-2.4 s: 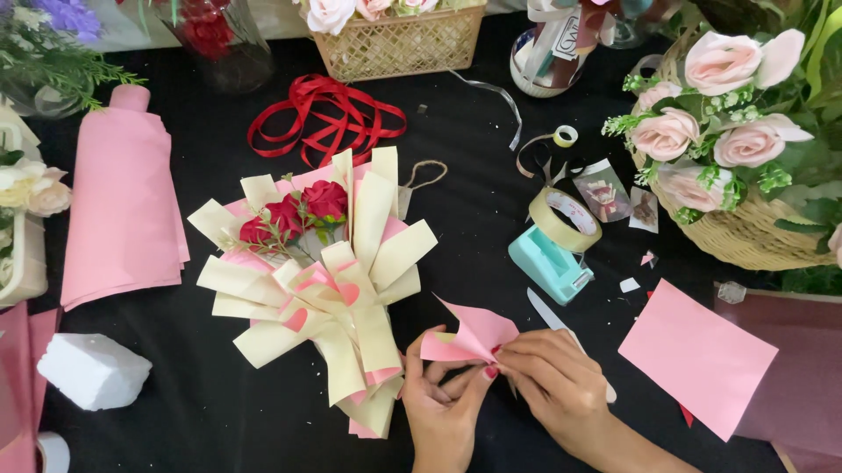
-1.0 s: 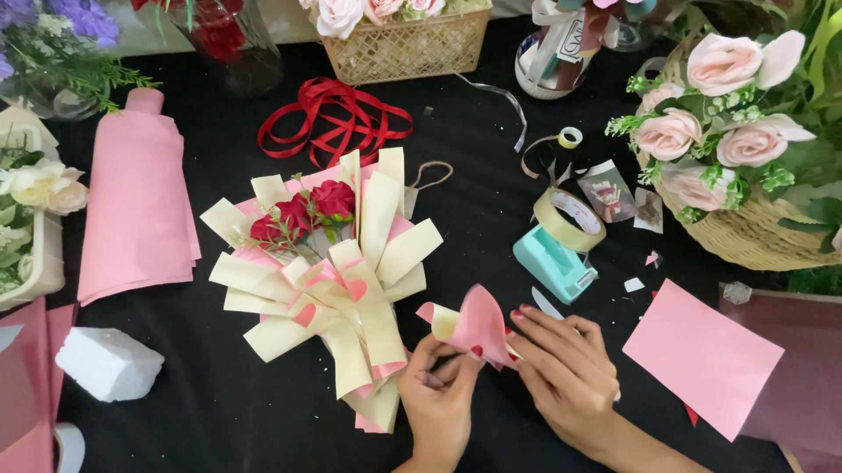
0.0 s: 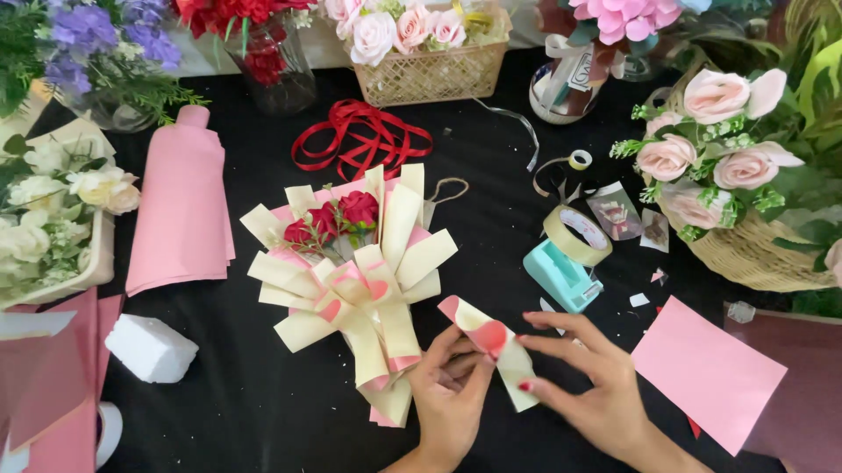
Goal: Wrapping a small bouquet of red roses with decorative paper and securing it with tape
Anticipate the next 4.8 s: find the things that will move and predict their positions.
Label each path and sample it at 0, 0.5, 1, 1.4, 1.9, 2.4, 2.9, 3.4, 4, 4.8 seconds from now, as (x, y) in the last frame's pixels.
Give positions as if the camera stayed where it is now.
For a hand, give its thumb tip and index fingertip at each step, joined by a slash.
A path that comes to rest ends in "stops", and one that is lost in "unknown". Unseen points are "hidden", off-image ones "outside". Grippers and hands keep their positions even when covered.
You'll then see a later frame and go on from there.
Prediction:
folded pink and cream paper: (492, 344) (502, 400) (452, 459) (394, 326) (371, 326) (381, 332) (378, 336) (376, 328) (372, 326) (372, 321)
left hand: (490, 354)/(468, 319) (495, 404)/(492, 391) (420, 451)/(411, 445) (369, 393)/(382, 359) (340, 386)/(357, 344) (346, 369)/(361, 341) (357, 371)/(369, 361) (368, 373)/(373, 357) (375, 367)/(372, 364) (379, 392)/(377, 336)
right hand: (510, 390)/(513, 338) (514, 400)/(503, 395) (471, 431)/(463, 430) (399, 329)/(399, 326) (392, 319)/(393, 309) (396, 331)/(397, 313) (388, 330)/(392, 317) (385, 329)/(388, 314) (387, 327)/(389, 326) (383, 325)/(378, 307)

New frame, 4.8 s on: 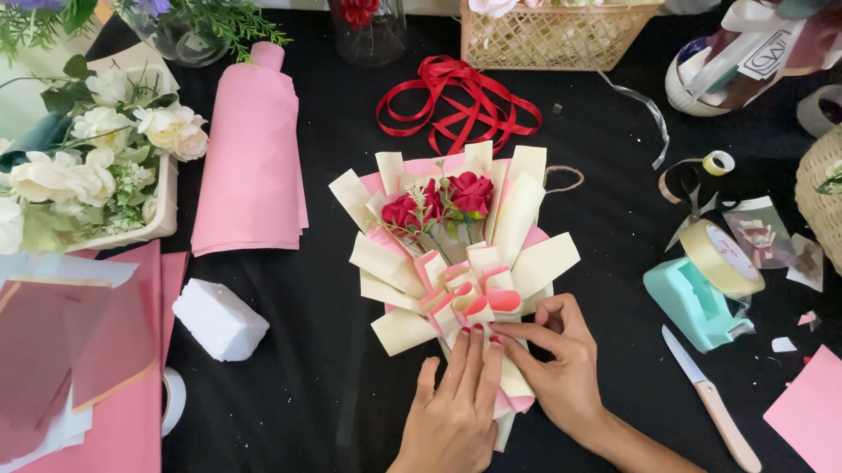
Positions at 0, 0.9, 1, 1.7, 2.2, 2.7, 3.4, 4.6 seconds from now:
folded pink and cream paper: (487, 328) (486, 342) (483, 349) (504, 345) (504, 347) (542, 386) (613, 389) (615, 377)
left hand: (485, 409)/(497, 349) (474, 436)/(486, 356) (481, 441)/(487, 362) (508, 409)/(505, 355) (473, 376)/(469, 338) (522, 385)/(467, 332) (585, 379)/(517, 326) (574, 381)/(510, 352)
right hand: (500, 335)/(498, 315) (503, 341)/(493, 325) (499, 354)/(488, 330) (520, 344)/(510, 326) (517, 335)/(517, 334) (544, 361)/(539, 358) (610, 387)/(621, 328) (624, 361)/(654, 360)

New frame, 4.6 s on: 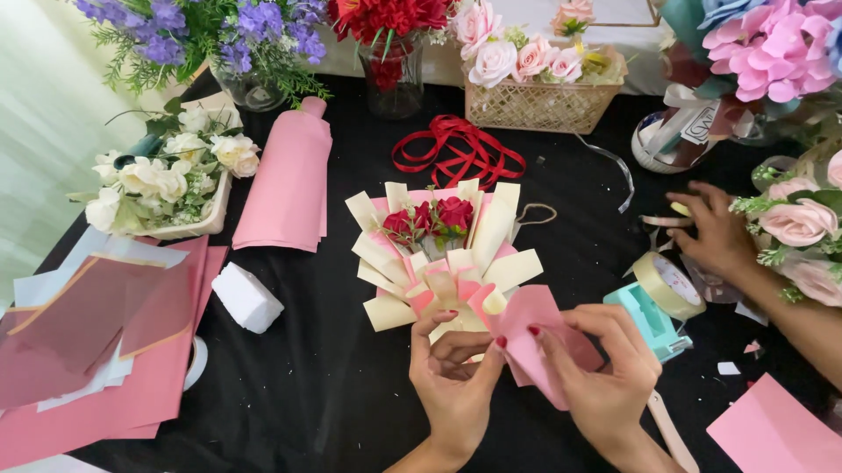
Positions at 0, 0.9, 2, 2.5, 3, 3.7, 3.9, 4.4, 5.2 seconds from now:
folded pink and cream paper: (533, 339) (489, 322) (489, 321) (502, 342) (543, 374) (494, 360) (524, 325) (466, 326) (458, 326)
left hand: (505, 344)/(458, 318) (488, 338)/(444, 332) (487, 330)/(447, 327) (485, 334)/(438, 312) (531, 363)/(482, 331) (471, 349)/(429, 316) (423, 339)/(425, 322) (441, 370)/(457, 352) (442, 360)/(455, 328)
right hand: (539, 327)/(559, 325) (507, 341)/(508, 331) (508, 343)/(504, 336) (531, 375)/(517, 348) (548, 355)/(545, 352) (512, 345)/(510, 345) (526, 322)/(521, 314) (473, 324)/(473, 319) (470, 322)/(472, 311)

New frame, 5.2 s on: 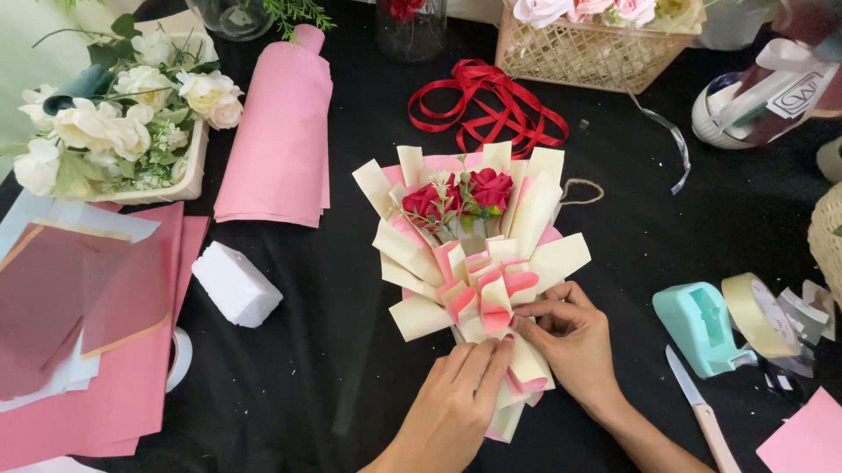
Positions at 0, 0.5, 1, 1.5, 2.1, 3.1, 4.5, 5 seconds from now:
folded pink and cream paper: (504, 328) (504, 327) (506, 328) (509, 322) (509, 320) (498, 317) (507, 310) (512, 322)
large clear tape roll: (760, 315) (760, 315) (760, 315) (760, 315) (760, 315) (760, 315) (722, 237) (636, 291)
left hand: (491, 375)/(509, 338) (497, 378)/(503, 359) (498, 376)/(504, 364) (506, 373)/(512, 362) (511, 370)/(511, 366) (498, 388)/(508, 357) (523, 405)/(513, 344) (572, 398)/(554, 340)
right hand: (512, 320)/(515, 307) (511, 323)/(522, 316) (536, 310)/(542, 300) (515, 320)/(510, 309) (527, 319)/(519, 304) (737, 387)/(738, 377) (703, 247)/(698, 244) (695, 273)/(687, 273)

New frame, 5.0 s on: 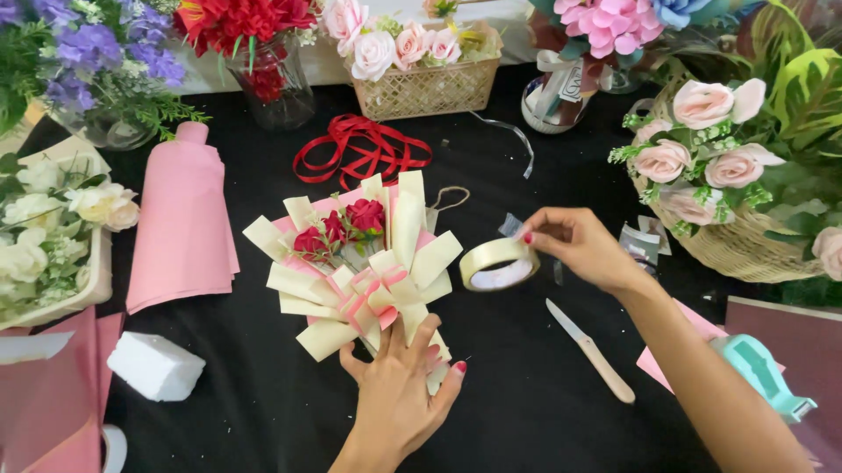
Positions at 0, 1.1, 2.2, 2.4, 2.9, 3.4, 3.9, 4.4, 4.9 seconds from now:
large clear tape roll: (499, 264) (496, 344) (507, 332) (507, 332) (507, 332) (507, 332) (507, 332) (507, 332) (469, 328)
black-handled scissors: (598, 259) (598, 259) (598, 259) (611, 264) (609, 296) (493, 304) (499, 320) (542, 210) (520, 230)
left hand: (457, 365)/(433, 322) (438, 348)/(441, 347) (446, 362)/(444, 353) (443, 358)/(442, 350) (444, 361)/(443, 355) (433, 365)/(438, 356) (428, 352)/(436, 352) stops
right hand: (528, 236)/(523, 239) (472, 349)/(466, 346) (596, 287)/(584, 266) (646, 298)/(624, 260) (645, 300)/(597, 279) (521, 290)/(484, 288) (533, 306)/(504, 308) (573, 241)/(549, 210) (486, 329)/(468, 302)

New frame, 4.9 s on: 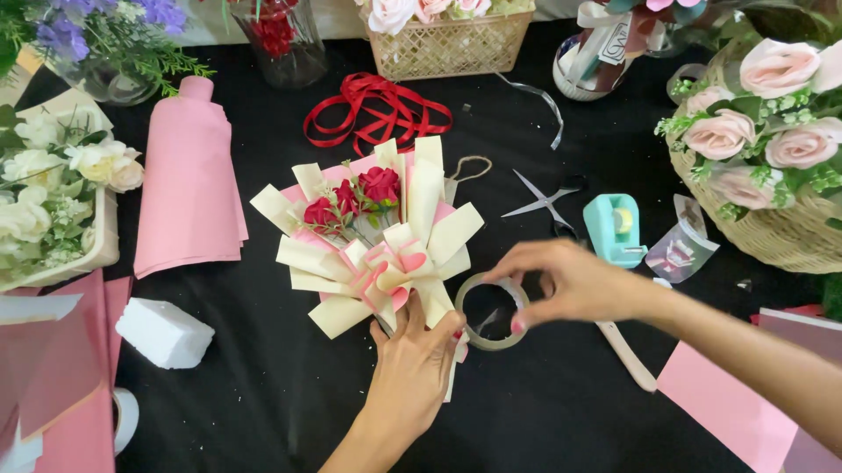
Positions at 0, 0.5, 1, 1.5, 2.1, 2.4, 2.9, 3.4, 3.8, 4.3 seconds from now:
folded pink and cream paper: (408, 292) (410, 300) (415, 307) (406, 304) (405, 306) (407, 310) (411, 306) stops
large clear tape roll: (492, 311) (490, 311) (529, 295) stops
left hand: (450, 333)/(455, 327) (453, 338)/(440, 282) (441, 363)/(431, 315) (456, 378)/(419, 319) (457, 387)/(417, 333) (452, 388)/(416, 332) (449, 389)/(417, 330) (452, 389)/(417, 330) (442, 373)/(407, 333) (443, 366)/(416, 337)
right hand: (508, 313)/(489, 282) (511, 365)/(502, 352) (534, 287)/(518, 278) (446, 338)/(431, 319) (438, 333)/(441, 333) (419, 325)/(425, 324) (411, 307)/(421, 309) (411, 301)/(429, 303) (410, 301)/(433, 302) (422, 295)/(434, 290)

